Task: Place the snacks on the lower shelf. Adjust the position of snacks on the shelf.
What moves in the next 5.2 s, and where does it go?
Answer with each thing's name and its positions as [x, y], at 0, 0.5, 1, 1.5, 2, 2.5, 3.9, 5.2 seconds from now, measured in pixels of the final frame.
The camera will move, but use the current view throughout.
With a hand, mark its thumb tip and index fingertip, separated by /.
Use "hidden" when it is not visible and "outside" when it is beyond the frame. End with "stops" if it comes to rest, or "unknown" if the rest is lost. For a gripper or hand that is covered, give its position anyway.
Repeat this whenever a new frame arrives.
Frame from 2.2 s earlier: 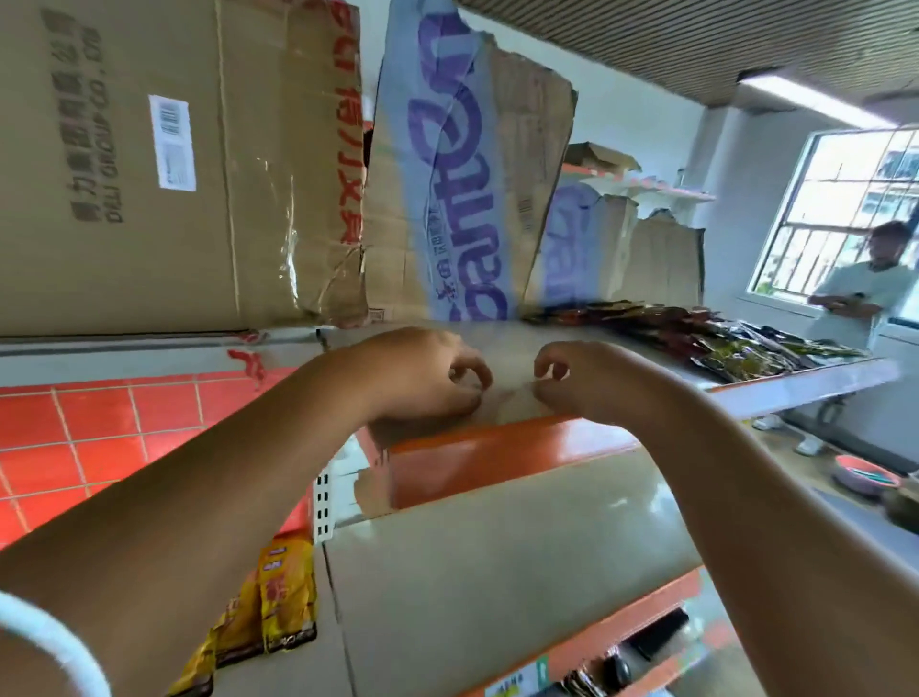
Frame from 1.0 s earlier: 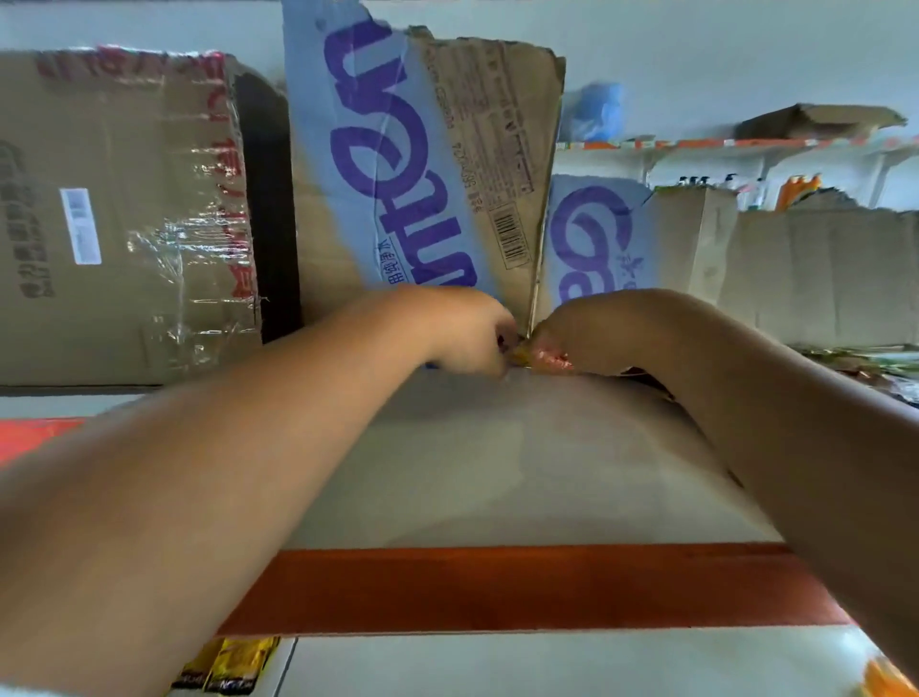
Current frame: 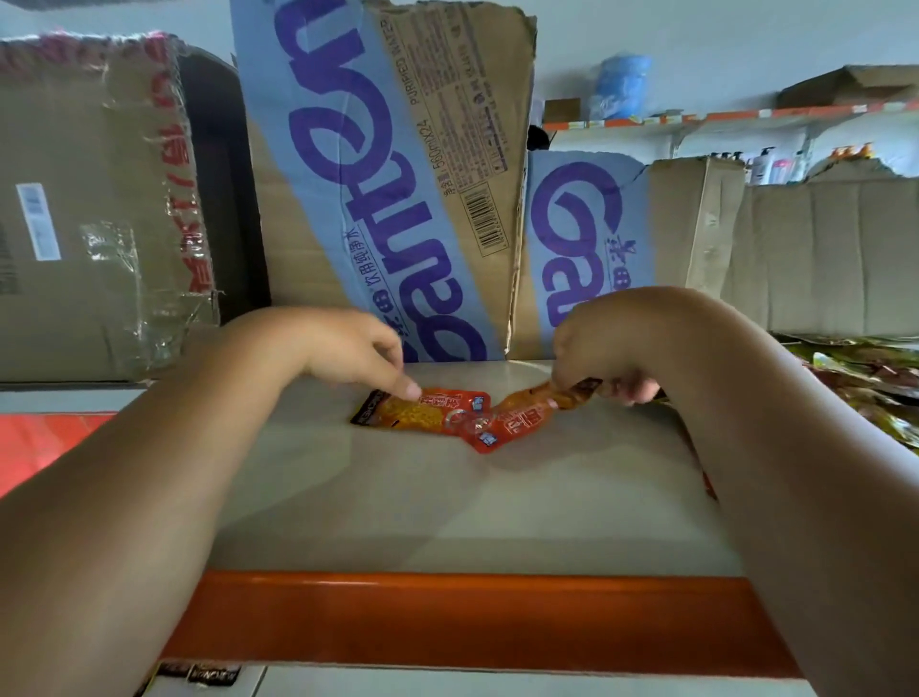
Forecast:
red KONCHEW snack packet: [419, 410] [393, 407] [399, 410] [400, 413] [399, 413] [402, 413] [410, 413] [423, 420]
red KONCHEW snack packet: [528, 412] [530, 432] [542, 431] [543, 433] [545, 434] [543, 433] [543, 433] [550, 426]
left hand: [422, 398]/[387, 387] [421, 426]/[418, 393] [425, 385]/[428, 388] [404, 393]/[420, 397] [405, 390]/[413, 403] [409, 394]/[413, 402] [404, 396]/[412, 409] [426, 403]/[458, 403]
right hand: [566, 385]/[577, 384] [530, 457]/[515, 422] [520, 454]/[506, 424] [518, 451]/[502, 419] [516, 452]/[502, 419] [515, 453]/[501, 419] [513, 451]/[501, 418] [516, 419]/[521, 424]

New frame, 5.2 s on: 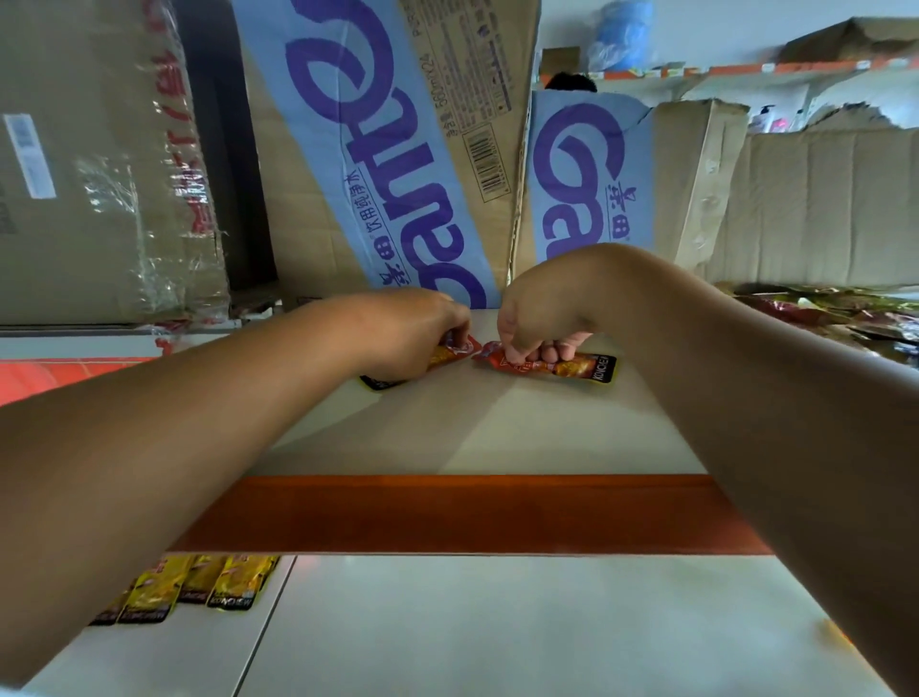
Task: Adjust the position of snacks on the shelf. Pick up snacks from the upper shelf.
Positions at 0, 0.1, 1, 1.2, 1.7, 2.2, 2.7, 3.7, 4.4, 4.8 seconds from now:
red KONCHEW snack packet: [428, 361] [424, 358] [373, 362] [299, 336] outside outside outside outside stops
red KONCHEW snack packet: [550, 364] [550, 362] [540, 359] [441, 345] outside outside outside outside outside outside
left hand: [431, 344]/[461, 346] [432, 342]/[460, 345] [388, 381]/[392, 348] [309, 361]/[312, 321] outside outside outside outside outside outside
right hand: [518, 358]/[522, 362] [515, 359]/[520, 365] [516, 376]/[516, 346] [416, 359]/[427, 323] outside outside outside outside outside outside

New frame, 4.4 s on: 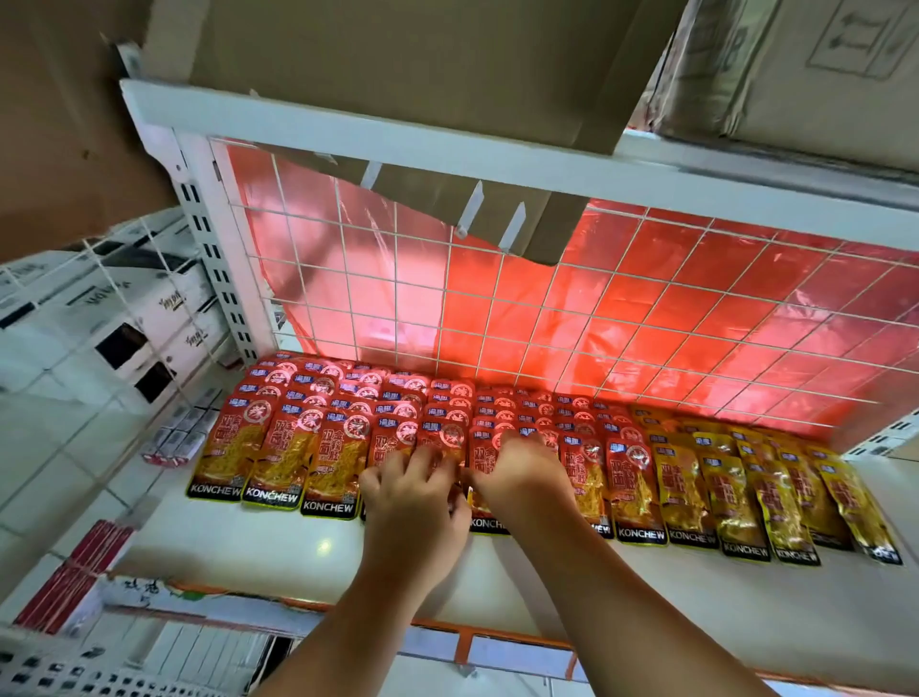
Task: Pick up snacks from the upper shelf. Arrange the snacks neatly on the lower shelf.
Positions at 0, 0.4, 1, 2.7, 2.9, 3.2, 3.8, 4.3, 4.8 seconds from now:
left hand: [451, 496]/[448, 470] [453, 495]/[447, 468] [480, 477]/[477, 440] outside outside outside outside outside outside
right hand: [463, 465]/[499, 443] [467, 470]/[502, 450] [506, 448]/[543, 430] outside outside outside outside outside outside

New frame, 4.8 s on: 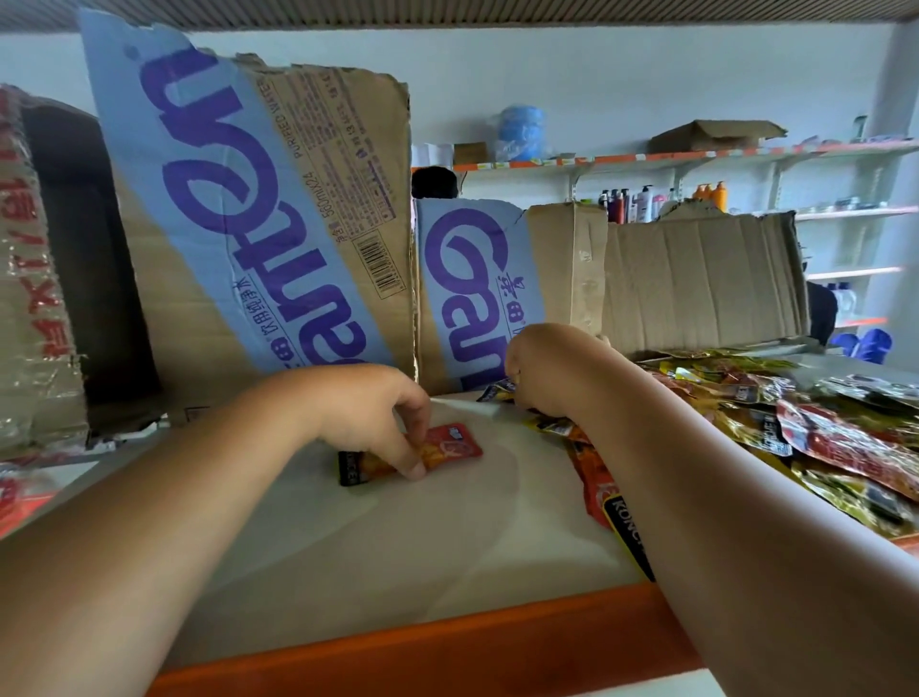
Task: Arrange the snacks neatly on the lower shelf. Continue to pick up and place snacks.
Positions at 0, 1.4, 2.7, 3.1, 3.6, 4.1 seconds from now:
red KONCHEW snack packet: [409, 454] [314, 469] outside outside outside outside
yellow KONCHEW snack packet: [500, 392] [404, 465] outside outside outside outside
left hand: [426, 480]/[418, 446] [365, 472]/[340, 437] [24, 546]/[11, 507] outside outside outside
right hand: [515, 390]/[519, 365] [376, 474]/[427, 439] [92, 504]/[117, 466] outside outside outside

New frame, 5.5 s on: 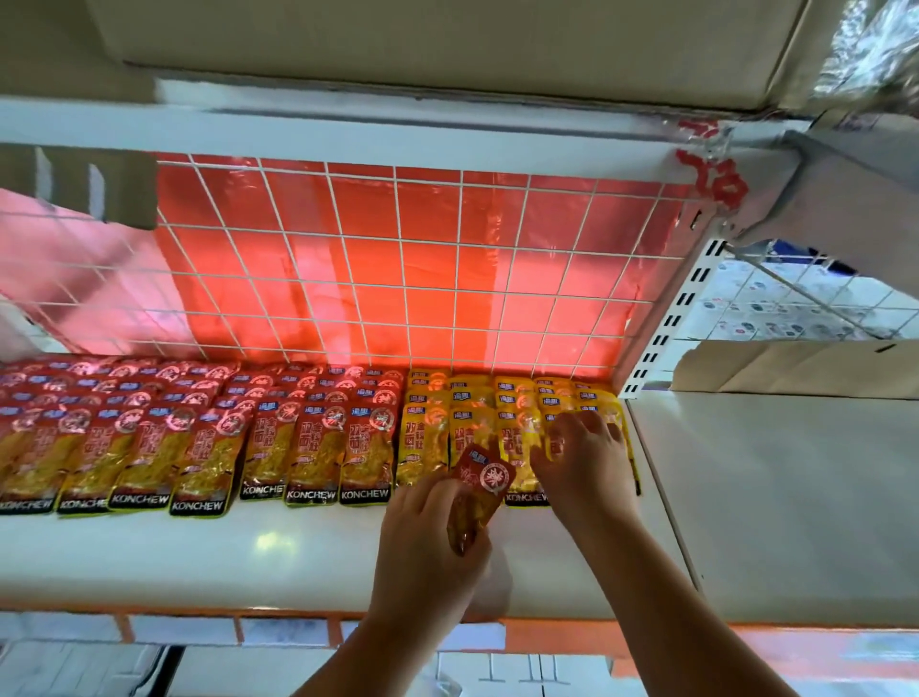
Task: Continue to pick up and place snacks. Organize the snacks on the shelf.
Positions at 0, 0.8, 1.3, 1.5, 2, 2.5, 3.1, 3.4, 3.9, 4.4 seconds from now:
red KONCHEW snack packet: [475, 496] [258, 460] [263, 451] [264, 451] [208, 478] hidden hidden hidden hidden hidden
yellow KONCHEW snack packet: [563, 438] [571, 457] stops
left hand: [485, 530]/[470, 492] [284, 481]/[253, 454] [285, 476]/[254, 445] [289, 475]/[253, 445] [332, 399]/[309, 364] [587, 173]/[599, 95] outside outside outside outside
right hand: [534, 447]/[552, 428] [369, 465]/[382, 451] [393, 463]/[403, 452] [389, 458]/[402, 447] [385, 412]/[394, 392] [631, 190]/[644, 137] outside outside outside outside

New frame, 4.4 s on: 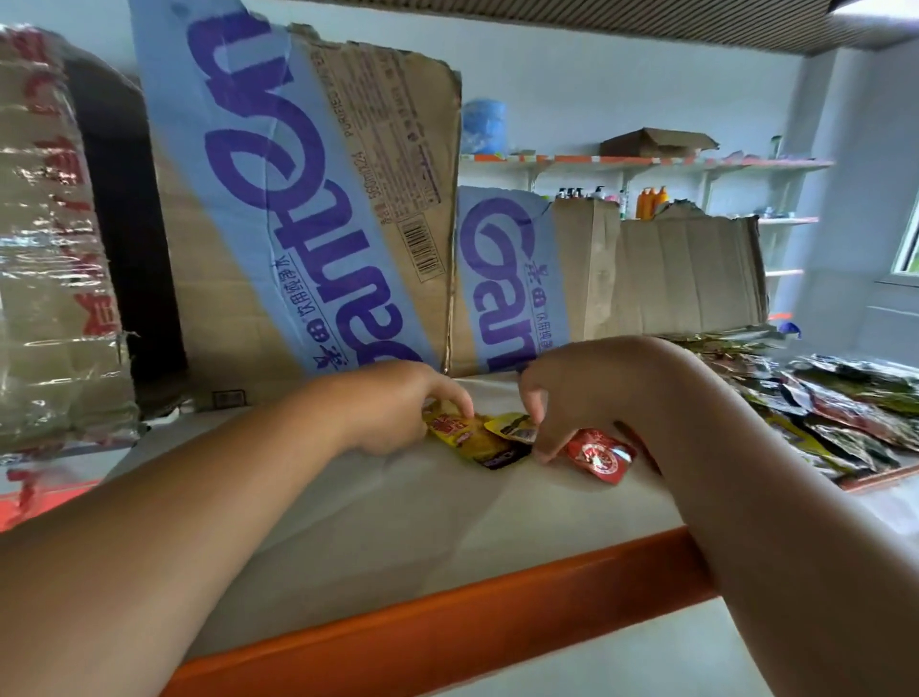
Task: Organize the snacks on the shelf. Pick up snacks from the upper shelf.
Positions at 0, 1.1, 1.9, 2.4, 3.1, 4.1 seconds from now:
yellow KONCHEW snack packet: [471, 435] [469, 445] [476, 438] [368, 501] outside outside
red KONCHEW snack packet: [572, 446] [408, 476] [274, 474] [166, 520] outside outside
left hand: [416, 419]/[480, 418] [466, 468]/[418, 432] [309, 490]/[312, 423] [163, 554]/[215, 477] outside outside
right hand: [533, 459]/[536, 428] [443, 431]/[457, 414] [465, 447]/[458, 427] [355, 507]/[357, 478] outside outside

